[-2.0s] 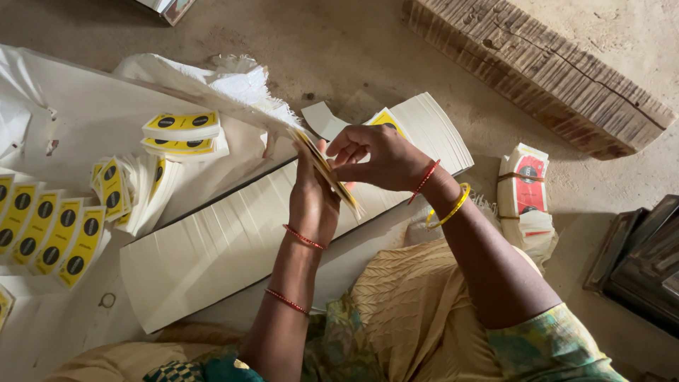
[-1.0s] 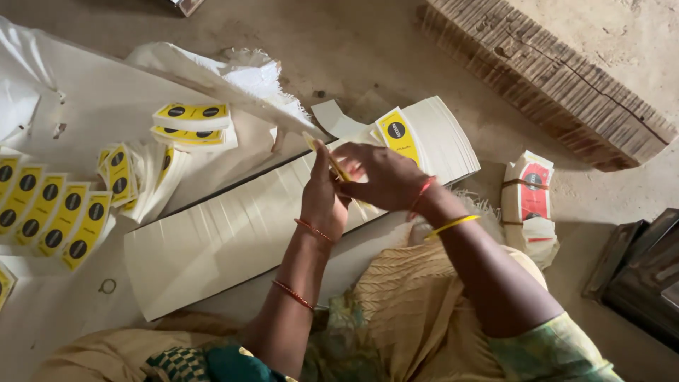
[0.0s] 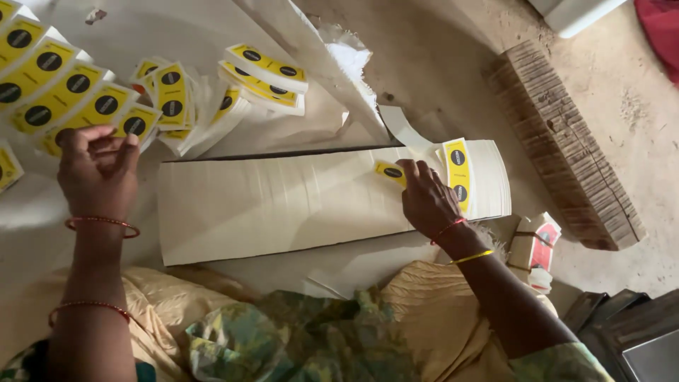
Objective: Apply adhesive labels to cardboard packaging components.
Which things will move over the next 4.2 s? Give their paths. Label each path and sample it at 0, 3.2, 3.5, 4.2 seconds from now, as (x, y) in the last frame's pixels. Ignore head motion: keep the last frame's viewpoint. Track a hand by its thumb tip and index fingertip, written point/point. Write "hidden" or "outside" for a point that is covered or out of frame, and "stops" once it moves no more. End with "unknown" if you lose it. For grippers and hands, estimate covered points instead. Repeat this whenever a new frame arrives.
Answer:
long tray of white paper blanks: (334, 199) (321, 210) (328, 200) (329, 192)
loose yellow label: (395, 173) (499, 148) (500, 146) hidden
right hand: (410, 188)/(402, 167) (500, 158)/(506, 161) (498, 157)/(507, 159) (486, 153)/(509, 143)

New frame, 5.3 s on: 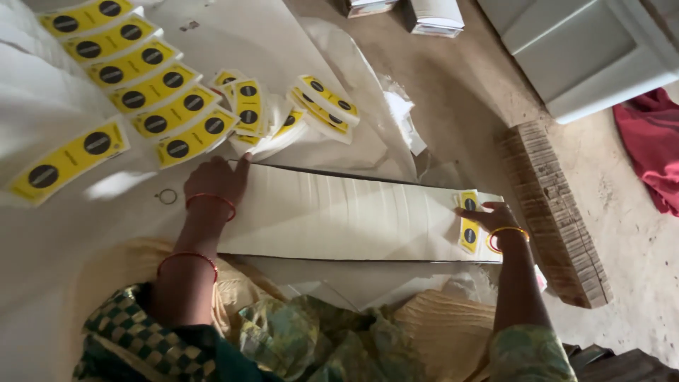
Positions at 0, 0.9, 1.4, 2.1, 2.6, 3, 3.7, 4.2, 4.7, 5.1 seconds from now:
long tray of white paper blanks: (355, 218) (350, 221) (359, 211) (395, 221) (393, 224) (388, 228) (345, 253) (262, 272) (209, 300) (209, 300)
banded bundle of red labels: (539, 278) (539, 278) (539, 278) (524, 284) (528, 224) (518, 216) (518, 198) (446, 193) (362, 207) (303, 198)
small bunch of yellow labels: (469, 221) (471, 224) (341, 112) (330, 113) stops
left hand: (247, 155)/(222, 171) (252, 157)/(226, 175) (250, 152)/(225, 174) (241, 150)/(210, 167) (234, 153)/(200, 170) (236, 153)/(202, 174) (243, 142)/(218, 160) (233, 135)/(211, 154) (215, 129)/(197, 145) (212, 124)/(199, 142)
right hand: (460, 214)/(484, 207) (461, 213)/(474, 206) (360, 106)/(357, 109) (497, 284)/(539, 278) (547, 217)/(572, 207) (508, 212)/(529, 189) (483, 199)/(500, 181) (444, 195)/(457, 170) (386, 194)/(392, 168) (315, 198)/(315, 168)

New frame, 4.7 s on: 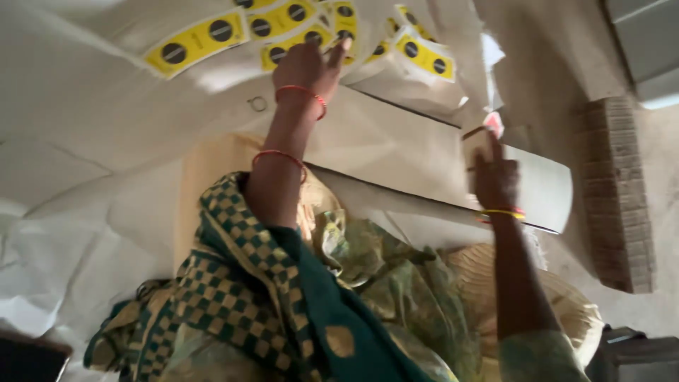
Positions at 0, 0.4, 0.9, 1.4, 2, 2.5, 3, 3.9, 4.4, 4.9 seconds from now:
long tray of white paper blanks: (424, 157) (424, 157) (424, 157) (424, 157) (526, 179) (562, 197) (573, 197) (582, 188) (581, 187) (544, 180)
banded bundle of red labels: (483, 151) (448, 119) (379, 72) (397, 120) (559, 164) (612, 193) (568, 263) (574, 288) stops
left hand: (347, 41)/(318, 57) (349, 34)/(322, 54) (327, 21)/(315, 49) (338, 49)/(331, 57) (401, 132)/(391, 95) (398, 134)/(391, 96) (370, 105)/(349, 75) (407, 83)/(383, 94) (409, 84)/(384, 98) (374, 82)/(344, 106)
right hand: (488, 151)/(503, 126) (421, 137)/(435, 104) (362, 122)/(371, 82) (376, 161)/(396, 128) (523, 178)/(550, 157) (573, 198)/(599, 182) (587, 234)/(600, 237) (625, 231)/(595, 222) (628, 223)/(595, 216) (622, 206)/(589, 215)

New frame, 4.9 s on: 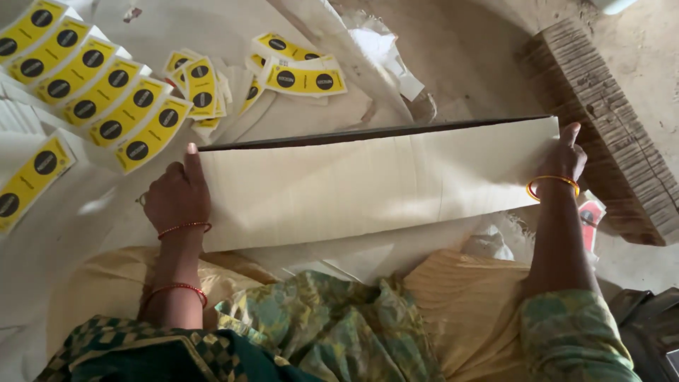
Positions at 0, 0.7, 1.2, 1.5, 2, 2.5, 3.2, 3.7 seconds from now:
long tray of white paper blanks: (377, 183) (360, 189) (346, 189) (358, 195) (351, 193) (346, 196) (349, 196) (351, 193)
left hand: (192, 150)/(190, 179) (189, 143)/(180, 162) (184, 139)/(176, 158) (184, 142)/(176, 157) (196, 159)/(195, 150) (198, 157)/(192, 150) (196, 157)/(189, 151) (192, 158)/(186, 156)
right hand: (579, 122)/(552, 145) (393, 129)/(389, 114) (447, 60)/(443, 62) (562, 98)/(562, 93) (552, 185)/(559, 183) (361, 132)/(374, 132) (445, 74)/(445, 67) (522, 40)/(541, 16)

